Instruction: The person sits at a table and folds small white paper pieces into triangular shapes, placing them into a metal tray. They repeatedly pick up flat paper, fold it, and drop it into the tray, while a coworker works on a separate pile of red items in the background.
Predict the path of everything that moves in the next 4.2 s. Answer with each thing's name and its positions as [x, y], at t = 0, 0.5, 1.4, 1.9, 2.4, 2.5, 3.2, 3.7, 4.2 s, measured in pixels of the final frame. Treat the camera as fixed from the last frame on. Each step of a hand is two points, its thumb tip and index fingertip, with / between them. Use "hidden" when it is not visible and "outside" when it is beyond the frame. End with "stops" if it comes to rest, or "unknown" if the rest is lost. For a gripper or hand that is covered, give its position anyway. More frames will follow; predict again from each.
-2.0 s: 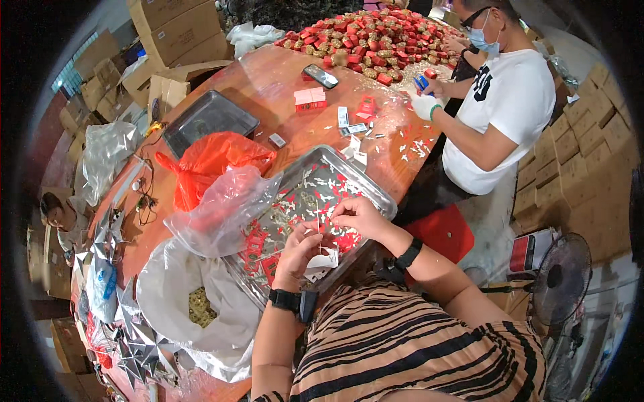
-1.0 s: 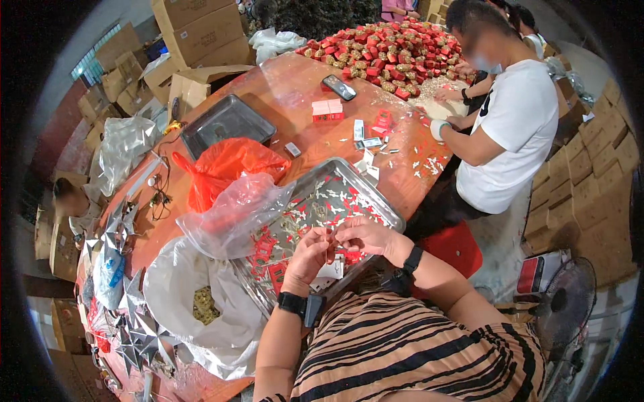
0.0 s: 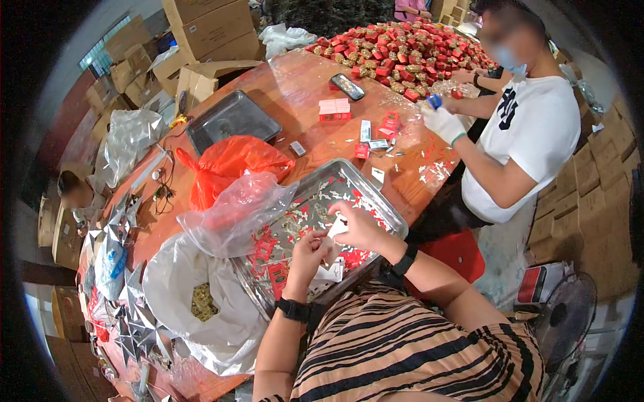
red and white paper card: [335, 235] [332, 239] [396, 165] [397, 156] hidden hidden hidden hidden hidden
red and white paper card: hidden hidden hidden [311, 246] [315, 240] [316, 234] [323, 243] [327, 231] [340, 235]
left hand: [331, 249]/[326, 233] [328, 233]/[333, 225] [333, 262]/[329, 241] [319, 275]/[323, 264] [322, 252]/[309, 240] [318, 246]/[306, 233] [317, 243]/[315, 239] [324, 240]/[322, 242] [326, 242]/[325, 237]
right hand: [336, 235]/[331, 213] [345, 250]/[339, 235] [395, 175]/[392, 177] [322, 220]/[324, 216] [331, 211]/[332, 213] [335, 209]/[334, 211] [335, 232]/[324, 225] [331, 231]/[330, 228] [353, 222]/[343, 221]

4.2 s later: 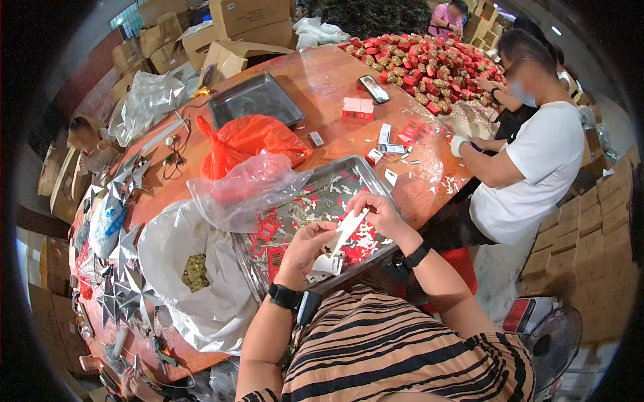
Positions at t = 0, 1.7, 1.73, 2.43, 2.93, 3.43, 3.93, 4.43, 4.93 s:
red and white paper card: hidden hidden hidden [322, 238] [323, 229] [330, 223] [331, 229] [336, 229] [329, 232]
left hand: [333, 231]/[332, 227] [323, 264]/[327, 253] [323, 263]/[327, 253] [322, 251]/[320, 236] [326, 228]/[330, 217] [334, 236]/[333, 222] [336, 242]/[328, 227] [339, 243]/[329, 225] [330, 243]/[321, 224]
right hand: [363, 217]/[354, 214] [368, 204]/[369, 202] [357, 206]/[357, 205] [331, 196]/[334, 200] [341, 208]/[343, 210] [353, 206]/[345, 199] [343, 218]/[338, 207] [348, 218]/[341, 214] [341, 224]/[343, 216]

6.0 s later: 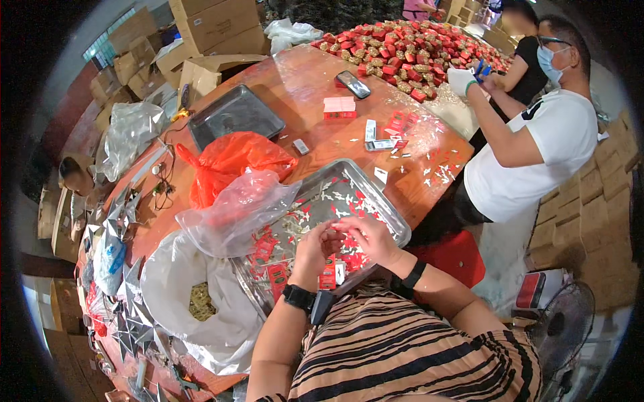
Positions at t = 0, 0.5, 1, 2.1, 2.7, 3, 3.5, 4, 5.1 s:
red and white paper card: [331, 237] [360, 221] [409, 153] [409, 153] hidden hidden hidden hidden hidden
red and white paper card: hidden hidden hidden [292, 246] [300, 254] [300, 264] [311, 260] [332, 223] [401, 158]
left hand: [327, 229]/[334, 222] [356, 234]/[348, 239] [337, 273]/[320, 255] [287, 247]/[297, 238] [298, 243]/[310, 249] [297, 252]/[306, 255] [307, 252]/[308, 250] [319, 233]/[321, 228] [350, 258]/[348, 242]
right hand: [350, 233]/[344, 217] [361, 232]/[358, 223] [345, 190]/[340, 185] [314, 235]/[315, 239] [333, 239]/[332, 243] [329, 268]/[319, 270] [325, 243]/[320, 232] [334, 233]/[329, 204] [411, 174]/[412, 166]

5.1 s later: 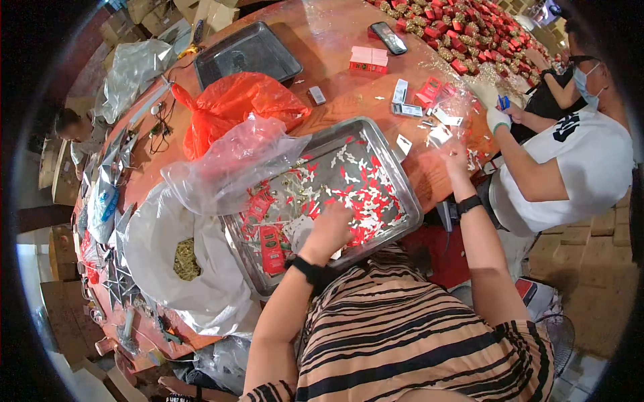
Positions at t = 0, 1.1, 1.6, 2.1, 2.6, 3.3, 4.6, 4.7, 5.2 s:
red and white paper card: hidden [312, 207] [321, 211] [334, 211] [346, 196] [331, 206] [337, 183] stops
left hand: [351, 231]/[352, 212] [303, 219]/[307, 200] [320, 226]/[317, 201] [335, 225]/[333, 198] [350, 215]/[341, 184] [325, 199]/[330, 190] [324, 191]/[329, 193] stops
right hand: [437, 151]/[439, 143] [323, 193]/[321, 193] [332, 192]/[331, 195] [334, 214]/[337, 213] [347, 201]/[350, 184] [342, 223]/[332, 203] [340, 198]/[343, 189] [343, 196]/[346, 186] [340, 199]/[343, 192]

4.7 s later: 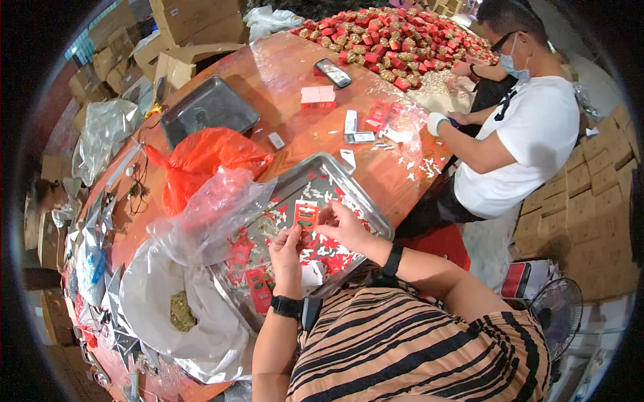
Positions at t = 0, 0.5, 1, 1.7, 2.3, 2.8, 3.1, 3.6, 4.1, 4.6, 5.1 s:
red and white paper card: [306, 216] [308, 215] [323, 223] hidden hidden hidden hidden hidden hidden hidden hidden
red and white paper card: hidden hidden hidden hidden [299, 254] [294, 262] [291, 251] [283, 246] [297, 235] [313, 225] [369, 156]
left hand: [296, 227]/[300, 229] [300, 228]/[301, 232] [320, 231]/[321, 233] [284, 237]/[278, 235] [248, 265]/[251, 268] [275, 258]/[276, 248] [275, 249]/[270, 240] [268, 239]/[266, 239] [289, 240]/[291, 231] [309, 236]/[311, 234] [275, 245]/[271, 245]
right hand: [314, 229]/[316, 218] [313, 232]/[314, 225] [330, 230]/[334, 233] [315, 264]/[317, 258] [316, 249]/[319, 249] [313, 256]/[312, 253] [312, 246]/[311, 244] [305, 244]/[299, 236] [307, 237]/[307, 232] [315, 229]/[314, 227] [364, 179]/[368, 180]

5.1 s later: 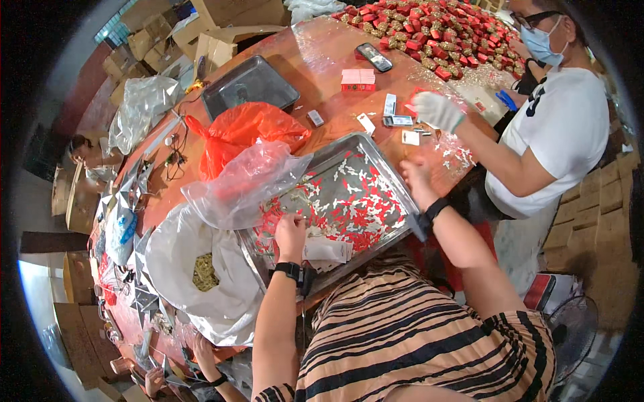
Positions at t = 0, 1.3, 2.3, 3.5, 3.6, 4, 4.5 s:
red and white paper card: hidden [330, 239] [329, 229] [319, 208] [320, 208] [330, 202] [337, 203]
left hand: [306, 217]/[303, 217] [284, 220]/[288, 221] [294, 226]/[299, 224] [318, 206]/[321, 205] [317, 204]/[322, 201] [327, 209]/[337, 213] [342, 213]/[344, 210]
right hand: [401, 162]/[405, 164] [348, 230]/[347, 227] [350, 222]/[350, 221] [345, 211]/[342, 210] [351, 215]/[346, 205] [342, 209]/[344, 202] [344, 205]/[344, 195]

